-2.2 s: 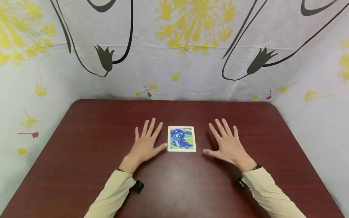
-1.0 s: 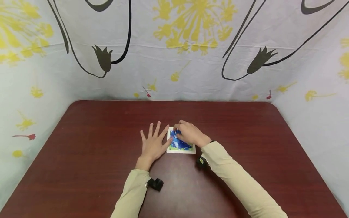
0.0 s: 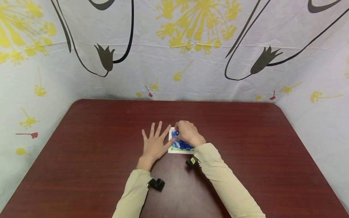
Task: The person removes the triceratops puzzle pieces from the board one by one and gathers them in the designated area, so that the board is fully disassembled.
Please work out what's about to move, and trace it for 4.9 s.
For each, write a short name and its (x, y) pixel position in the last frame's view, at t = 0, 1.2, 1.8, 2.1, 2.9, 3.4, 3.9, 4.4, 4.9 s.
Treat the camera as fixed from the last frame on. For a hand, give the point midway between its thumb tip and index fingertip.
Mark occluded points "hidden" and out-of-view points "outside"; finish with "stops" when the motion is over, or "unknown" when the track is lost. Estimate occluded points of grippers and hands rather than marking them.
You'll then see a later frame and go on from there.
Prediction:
blue and pale purple corner puzzle piece: (175, 134) (175, 134) (183, 128) (198, 128) (199, 132) stops
right hand: (179, 135) (179, 135) (187, 129) (202, 129) (204, 133) (204, 131) (206, 128) (187, 134) (183, 135)

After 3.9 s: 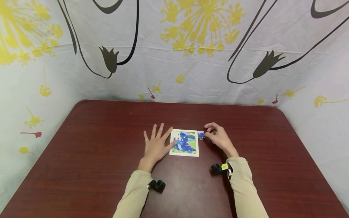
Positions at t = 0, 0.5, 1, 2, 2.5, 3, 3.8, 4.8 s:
blue dinosaur frill edge puzzle piece: (184, 135) (184, 135) (183, 134) (183, 134) (188, 129) (211, 132) stops
right hand: (208, 131) (189, 136) (184, 137) (186, 135) (192, 131) (216, 133) (216, 135) (219, 132)

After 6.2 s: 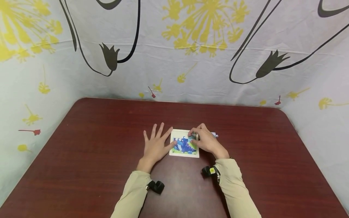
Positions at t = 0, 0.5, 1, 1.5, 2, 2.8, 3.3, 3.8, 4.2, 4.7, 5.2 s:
green and white mountain corner puzzle piece: (192, 136) (192, 135) (193, 135) (206, 130) (225, 133) (223, 136) stops
right hand: (193, 139) (194, 136) (195, 135) (211, 131) (231, 133) (229, 136) (229, 136) (220, 129) (186, 141) (180, 144) (180, 144)

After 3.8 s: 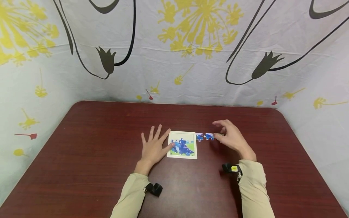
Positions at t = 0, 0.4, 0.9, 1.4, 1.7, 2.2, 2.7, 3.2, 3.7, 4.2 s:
light blue dinosaur face edge puzzle piece: (176, 144) (176, 144) (176, 144) (175, 144) (176, 144) (176, 144) (175, 144) (175, 144) (175, 144) (198, 136)
right hand: (217, 130) (183, 142) (178, 146) (177, 145) (178, 146) (178, 146) (178, 146) (178, 144) (179, 144) (201, 136)

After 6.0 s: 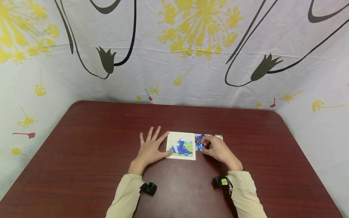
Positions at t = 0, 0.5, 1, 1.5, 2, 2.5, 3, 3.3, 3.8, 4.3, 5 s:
dark blue dinosaur body puzzle piece: (181, 145) (181, 145) (181, 145) (181, 145) (181, 144) (182, 144) (200, 141) (211, 145) (210, 148) stops
right hand: (205, 148) (204, 145) (187, 146) (185, 147) (185, 146) (186, 145) (206, 141) (217, 145) (215, 149) (215, 149) (210, 145)

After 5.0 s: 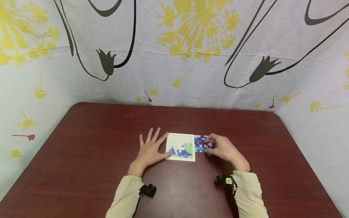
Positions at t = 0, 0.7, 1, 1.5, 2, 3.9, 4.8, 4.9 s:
light green and turquoise edge puzzle piece: (188, 147) (188, 147) (189, 147) (188, 146) (189, 145) (219, 149) (218, 149) hidden
right hand: (209, 146) (192, 148) (193, 148) (193, 147) (194, 146) (225, 151) (221, 149) (215, 149)

